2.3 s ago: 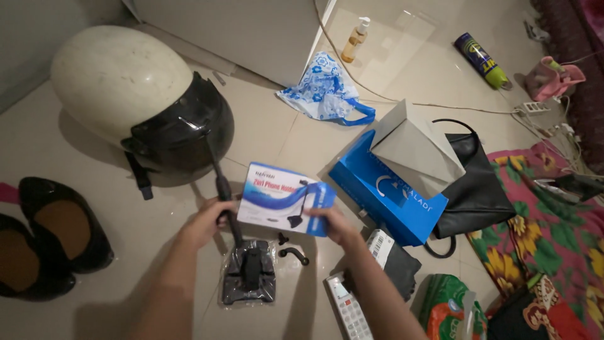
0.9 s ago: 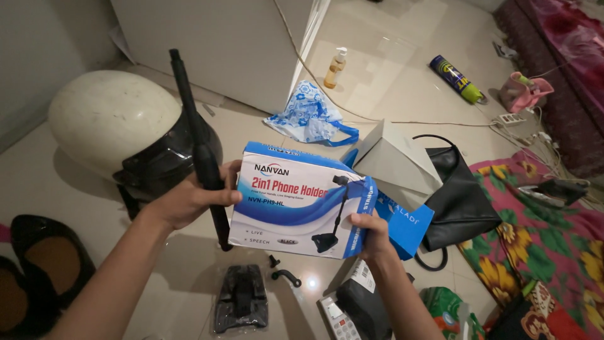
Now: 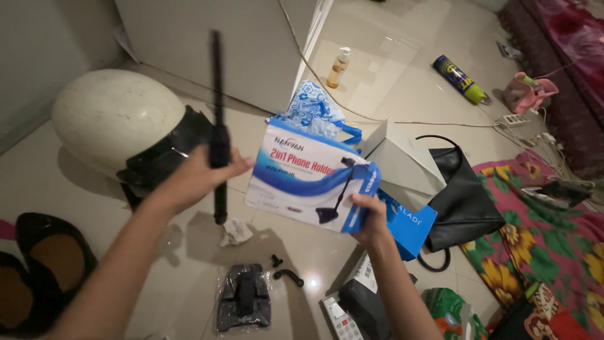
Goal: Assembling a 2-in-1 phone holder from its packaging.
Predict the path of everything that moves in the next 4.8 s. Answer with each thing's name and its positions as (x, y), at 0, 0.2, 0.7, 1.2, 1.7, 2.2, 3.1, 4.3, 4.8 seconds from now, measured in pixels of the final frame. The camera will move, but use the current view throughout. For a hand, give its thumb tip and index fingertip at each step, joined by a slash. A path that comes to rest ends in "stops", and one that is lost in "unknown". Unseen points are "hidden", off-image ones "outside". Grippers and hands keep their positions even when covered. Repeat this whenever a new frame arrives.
blue and white phone holder box: (311, 179) (314, 167) (308, 186) (306, 188) (295, 213) (292, 229) stops
black telescopic rod: (219, 134) (241, 143) (243, 175) (241, 176) (241, 188) (252, 234) (245, 236) (269, 257) (308, 282)
left hand: (251, 163)/(235, 171) (266, 164)/(252, 178) (261, 196)/(254, 197) (260, 198)/(252, 198) (260, 207)/(252, 209) (266, 252)/(255, 252) (263, 249)/(258, 252) (279, 264)/(274, 261) (263, 262)/(267, 258)
right hand: (353, 197)/(340, 179) (353, 187)/(339, 173) (340, 196)/(336, 188) (338, 197)/(334, 189) (319, 213)/(318, 210) (310, 230)/(315, 229) (308, 234)/(320, 232) (272, 225)/(272, 212) (285, 235)/(280, 243)

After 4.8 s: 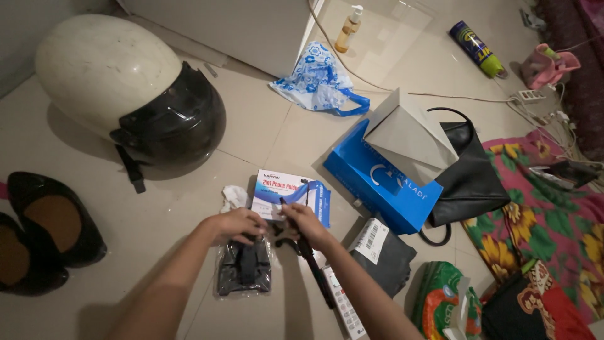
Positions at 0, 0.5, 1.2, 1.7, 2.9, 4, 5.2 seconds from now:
black telescopic rod: (308, 253) (298, 256) (295, 242) (295, 238) (301, 238) (271, 188) (253, 233)
small black hinge head: hidden (264, 220) (258, 192) (263, 189) (274, 179) (220, 130) (289, 180)
left hand: (262, 232)/(267, 229) (267, 213)/(269, 213) (254, 194)/(260, 188) (263, 184)/(259, 186) (281, 188)/(286, 173) (236, 142)/(225, 120) (287, 198)/(277, 147)
right hand: (285, 207)/(280, 214) (283, 205)/(280, 213) (271, 215)/(271, 204) (270, 209)/(273, 201) (287, 200)/(284, 193) (287, 204)/(277, 208) (292, 186)/(285, 170)

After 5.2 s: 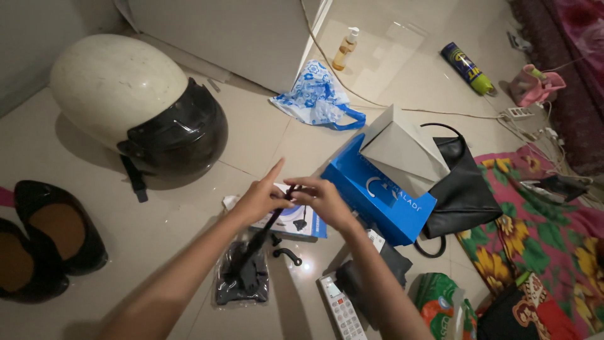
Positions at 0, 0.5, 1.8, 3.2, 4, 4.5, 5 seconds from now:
blue and white phone holder box: (292, 214) (292, 214) (292, 214) (292, 214) (292, 214) (286, 214) (278, 212)
black telescopic rod: (258, 240) (257, 241) (249, 234) (259, 219) (264, 230) (221, 251) (215, 245)
small black hinge head: (293, 189) (296, 195) (293, 190) (293, 169) (304, 183) (238, 189) (222, 182)
left hand: (290, 207)/(281, 158) (294, 208)/(290, 180) (289, 205)/(284, 183) (291, 184)/(282, 162) (286, 207)/(292, 205) (243, 208)/(240, 211) (236, 196)/(235, 206)
right hand: (295, 194)/(288, 180) (296, 186)/(293, 178) (295, 192)/(289, 187) (292, 173)/(288, 159) (302, 175)/(304, 184) (295, 209)/(329, 199) (301, 234)/(305, 205)

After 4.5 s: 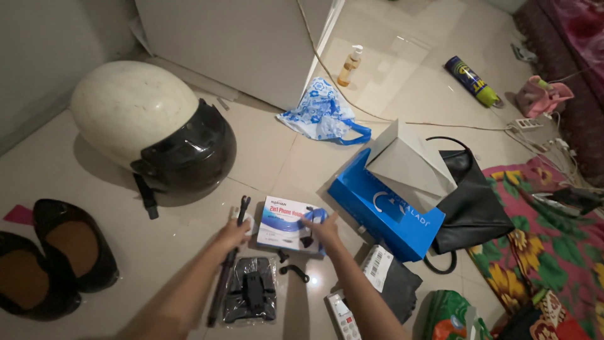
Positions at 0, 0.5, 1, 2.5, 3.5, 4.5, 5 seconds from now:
blue and white phone holder box: (292, 226) (284, 223) (271, 218) (288, 227) (293, 224) (281, 213) (287, 212)
black telescopic rod: (227, 263) (222, 256) (223, 247) (249, 244) (227, 253) (239, 264) (242, 265)
small black hinge head: (245, 201) (230, 195) (227, 185) (285, 181) (265, 193) (261, 199) (264, 201)
left hand: (249, 220)/(247, 223) (243, 208)/(242, 217) (226, 190)/(246, 214) (285, 241)/(283, 204) (257, 224)/(265, 220) (276, 245)/(264, 226) (278, 245)/(274, 226)
right hand: (301, 221)/(335, 210) (306, 246)/(311, 217) (296, 237)/(308, 215) (320, 208)/(309, 203) (315, 218)/(323, 201) (281, 237)/(292, 213) (283, 249)/(294, 217)

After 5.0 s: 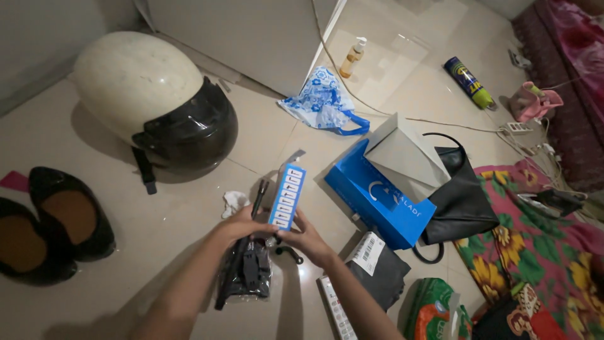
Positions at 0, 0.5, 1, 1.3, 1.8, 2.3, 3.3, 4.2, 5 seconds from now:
blue and white phone holder box: (287, 197) (286, 197) (284, 197) (285, 197) (285, 197) (286, 180) (281, 186) (276, 186) (276, 186)
black telescopic rod: (240, 247) (237, 248) (235, 250) (235, 248) (236, 249) (250, 236) (247, 244) (232, 242) (223, 252)
small black hinge head: (263, 186) (265, 186) (264, 187) (265, 188) (265, 188) (270, 174) (266, 179) (250, 178) (242, 193)
left hand: (276, 230)/(272, 212) (275, 230)/(269, 215) (274, 229)/(268, 215) (274, 229)/(271, 219) (275, 229)/(268, 212) (283, 201)/(275, 204) (280, 210)/(266, 207) (259, 202)/(254, 208) (236, 206)/(243, 217)
right hand: (281, 234)/(292, 204) (279, 233)/(294, 203) (279, 232)/(294, 203) (279, 232)/(293, 205) (279, 231)/(295, 205) (288, 207)/(288, 200) (303, 246)/(302, 233) (301, 245)/(301, 238) (289, 260)/(293, 246)

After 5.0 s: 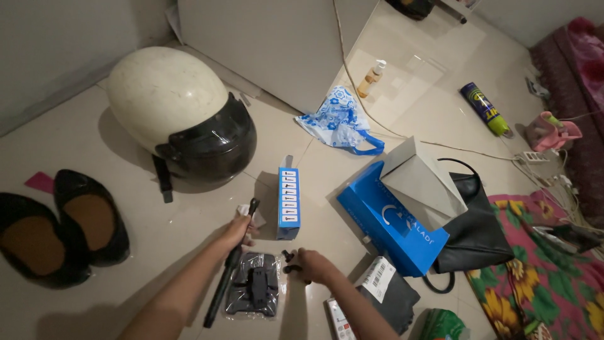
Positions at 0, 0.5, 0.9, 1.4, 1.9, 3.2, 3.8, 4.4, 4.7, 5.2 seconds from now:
black telescopic rod: (231, 262) (219, 263) (222, 262) (228, 268) (229, 272) (253, 257) (254, 248) (275, 240) (284, 235) (261, 251)
small black hinge head: (254, 204) (246, 209) (251, 207) (252, 210) (253, 216) (259, 198) (267, 185) (303, 182) (316, 182) (299, 207)
small black thumb screw: (288, 255) (288, 255) (286, 256) (286, 255) (290, 254) (289, 252) (302, 242) (329, 183) (330, 185) hidden
curved black connector arm: (296, 269) (297, 275) (301, 268) (302, 266) (304, 265) (292, 258) (297, 259) (308, 261) (308, 261) (299, 258)
left hand: (248, 217)/(254, 227) (238, 222)/(244, 231) (242, 217)/(249, 232) (248, 231)/(255, 226) (248, 218)/(257, 231) (255, 193)/(259, 218) (260, 180)/(263, 205) (295, 184)/(300, 187) (307, 186)/(314, 184) (292, 212)/(297, 203)
right hand: (297, 275)/(301, 261) (300, 274)/(305, 262) (298, 267)/(291, 264) (296, 260)/(294, 263) (298, 260)/(293, 255) (295, 261)/(298, 252) (301, 246)/(304, 242) (327, 189)/(325, 177) (328, 191)/(324, 182) (296, 267)/(292, 261)

